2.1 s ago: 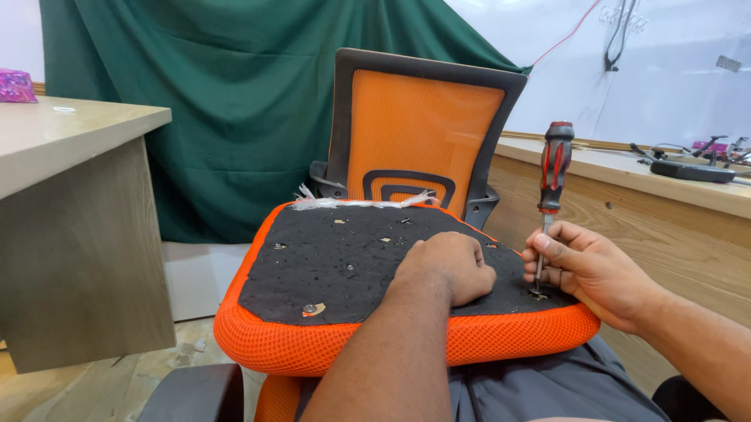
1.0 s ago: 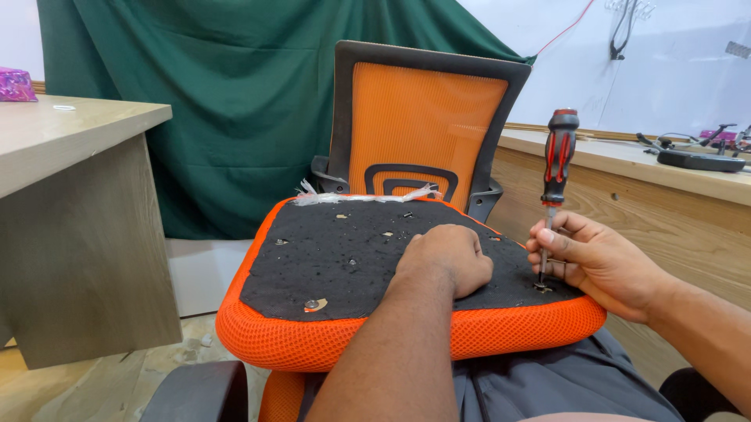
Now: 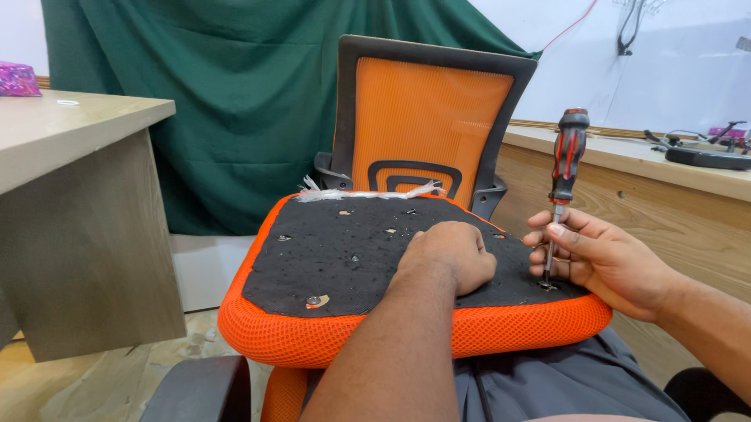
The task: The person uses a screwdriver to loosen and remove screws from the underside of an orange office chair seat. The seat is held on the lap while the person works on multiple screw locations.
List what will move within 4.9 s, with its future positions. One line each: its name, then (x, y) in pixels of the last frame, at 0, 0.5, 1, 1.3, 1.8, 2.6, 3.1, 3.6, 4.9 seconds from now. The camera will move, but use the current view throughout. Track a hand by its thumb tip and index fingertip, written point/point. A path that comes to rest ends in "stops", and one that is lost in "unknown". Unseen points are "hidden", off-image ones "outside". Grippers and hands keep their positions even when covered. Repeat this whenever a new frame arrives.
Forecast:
red and black screwdriver: (562, 190) (550, 190) (555, 191) (555, 187) (551, 188) (552, 188) (548, 187) (553, 186) (545, 190)
right hand: (561, 228)/(540, 228) (562, 222)/(543, 232) (561, 223)/(540, 232) (555, 224)/(543, 230) (558, 223)/(538, 228) (544, 230)/(539, 233) (554, 227)/(535, 231) stops

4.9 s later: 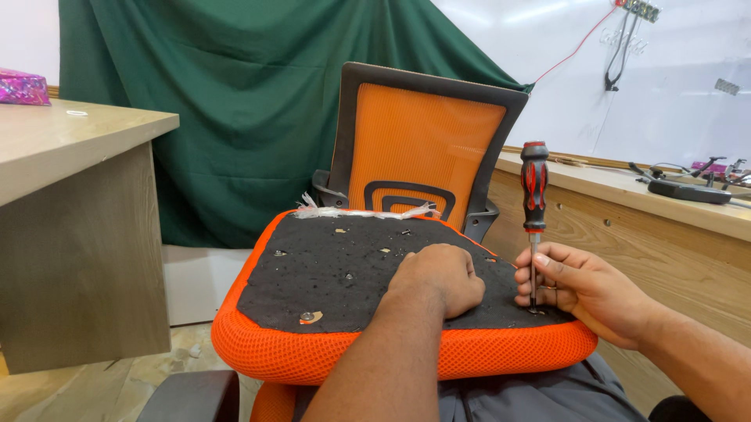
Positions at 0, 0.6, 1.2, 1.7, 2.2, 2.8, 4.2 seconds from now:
left hand: (473, 286)/(470, 286) (472, 286)/(470, 286) (471, 287)/(469, 286) (474, 284)/(468, 280) (474, 286)/(470, 283) (473, 284)/(470, 279) (552, 313)/(536, 299)
right hand: (544, 255)/(525, 265) (543, 255)/(529, 261) (540, 252)/(531, 258) (537, 254)/(532, 262) (544, 247)/(534, 255) (546, 251)/(529, 257) (552, 215)/(528, 225)

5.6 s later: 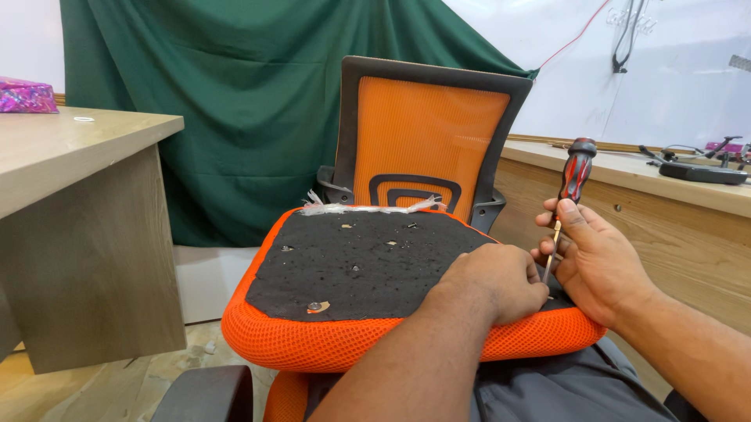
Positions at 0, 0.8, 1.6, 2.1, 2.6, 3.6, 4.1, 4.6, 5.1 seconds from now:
red and black screwdriver: (568, 202) (555, 210) (588, 220) (515, 201) (506, 213) (507, 221) (505, 220) (490, 213) (457, 239)
orange chair seat cushion with black underside: (401, 279) (413, 282) (439, 281) (424, 282) (421, 282) (418, 283) (418, 282) (425, 286) (423, 289)
left hand: (538, 296)/(531, 296) (340, 274)/(316, 255) (398, 279)/(367, 260) (443, 267)/(430, 257) (467, 284)/(456, 274) (475, 289)/(474, 283) (470, 284)/(463, 276) (458, 286)/(445, 266) (434, 281)/(420, 268)
right hand: (568, 203)/(550, 207) (553, 209)/(538, 219) (571, 222)/(567, 233) (514, 196)/(505, 212) (507, 209)/(493, 223) (511, 212)/(494, 229) (500, 218)/(491, 230) (482, 213)/(471, 225) (447, 251)/(450, 267)

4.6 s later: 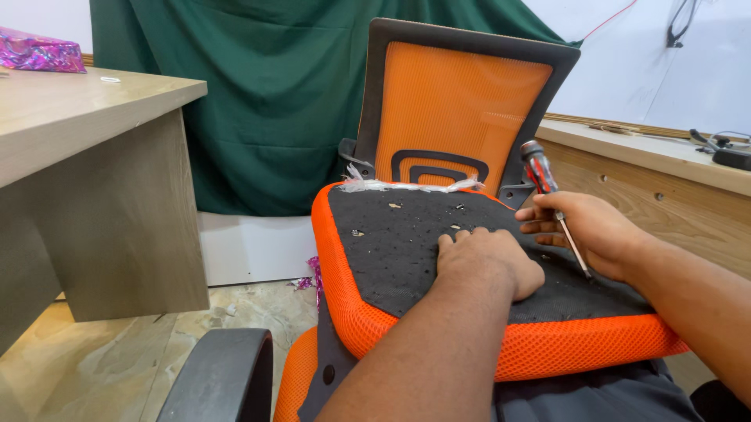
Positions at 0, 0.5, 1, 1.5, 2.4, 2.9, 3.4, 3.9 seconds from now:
red and black screwdriver: (550, 197) (513, 223) (508, 230) (506, 237) (569, 241) (594, 231) (598, 230) (601, 233)
orange chair seat cushion with black underside: (475, 270) (475, 272) (475, 273) (474, 271) (481, 272) (491, 264) (497, 271) (502, 271)
left hand: (519, 273)/(499, 251) (493, 267)/(473, 252) (490, 268)/(471, 248) (415, 250)/(400, 247) (368, 234)/(343, 217) (390, 223)/(332, 201) (401, 248)/(334, 213) (350, 218)/(293, 196)
right hand: (542, 197)/(527, 209) (503, 235)/(502, 251) (503, 244)/(514, 257) (505, 253)/(516, 255) (565, 263)/(578, 257) (594, 252)/(591, 239) (600, 248)/(598, 240) (600, 250)/(603, 243)

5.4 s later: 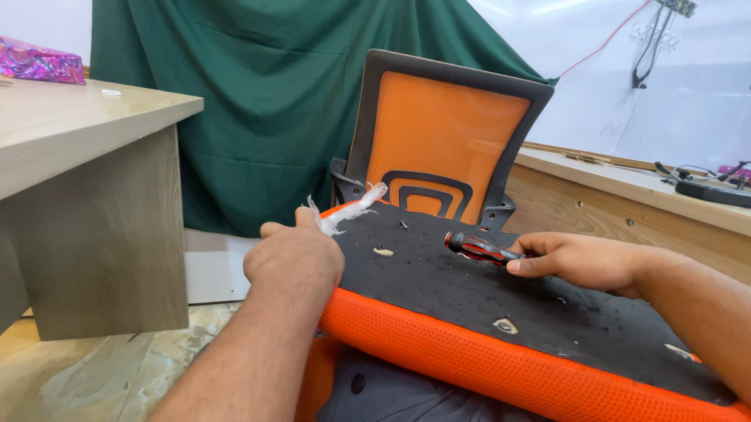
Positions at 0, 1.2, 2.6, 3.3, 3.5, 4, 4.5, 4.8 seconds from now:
red and black screwdriver: (499, 256) (498, 232) (501, 230) (485, 236) (485, 238) (487, 233) (519, 196) (505, 177)
orange chair seat cushion with black underside: (499, 299) (509, 291) (522, 307) (515, 306) (518, 307) (519, 308) (512, 305) (503, 306)
left hand: (318, 262)/(301, 219) (439, 264)/(403, 236) (440, 266)/(440, 255) (426, 285)/(450, 272) (423, 288)/(445, 276) (453, 286)/(457, 283) (442, 276)/(451, 266) (449, 274)/(442, 266)
right hand: (503, 266)/(506, 270) (503, 244)/(494, 250) (508, 238)/(496, 245) (491, 248)/(482, 258) (492, 247)/(482, 257) (495, 247)/(484, 255) (523, 201)/(508, 205) (507, 182)/(488, 186)

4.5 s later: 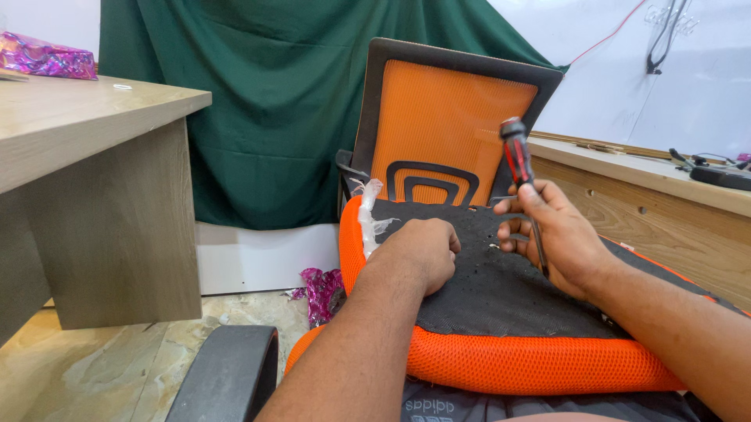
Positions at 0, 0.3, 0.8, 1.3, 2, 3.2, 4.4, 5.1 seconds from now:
red and black screwdriver: (523, 182) (509, 163) (501, 178) (513, 165) (480, 190) (467, 184) (463, 184) (474, 182)
left hand: (447, 262)/(456, 252) (453, 259)/(447, 252) (465, 262)/(449, 253) (459, 270)/(446, 257) (449, 265)/(456, 246) (450, 268)/(440, 251) (455, 259)/(440, 256) (451, 271)/(440, 262)
right hand: (528, 186)/(513, 191) (511, 167)/(492, 172) (504, 186)/(489, 182) (513, 161)/(503, 159) (467, 219)/(448, 216) (458, 220)/(445, 230) (455, 228)/(444, 230) (459, 221)/(447, 226)

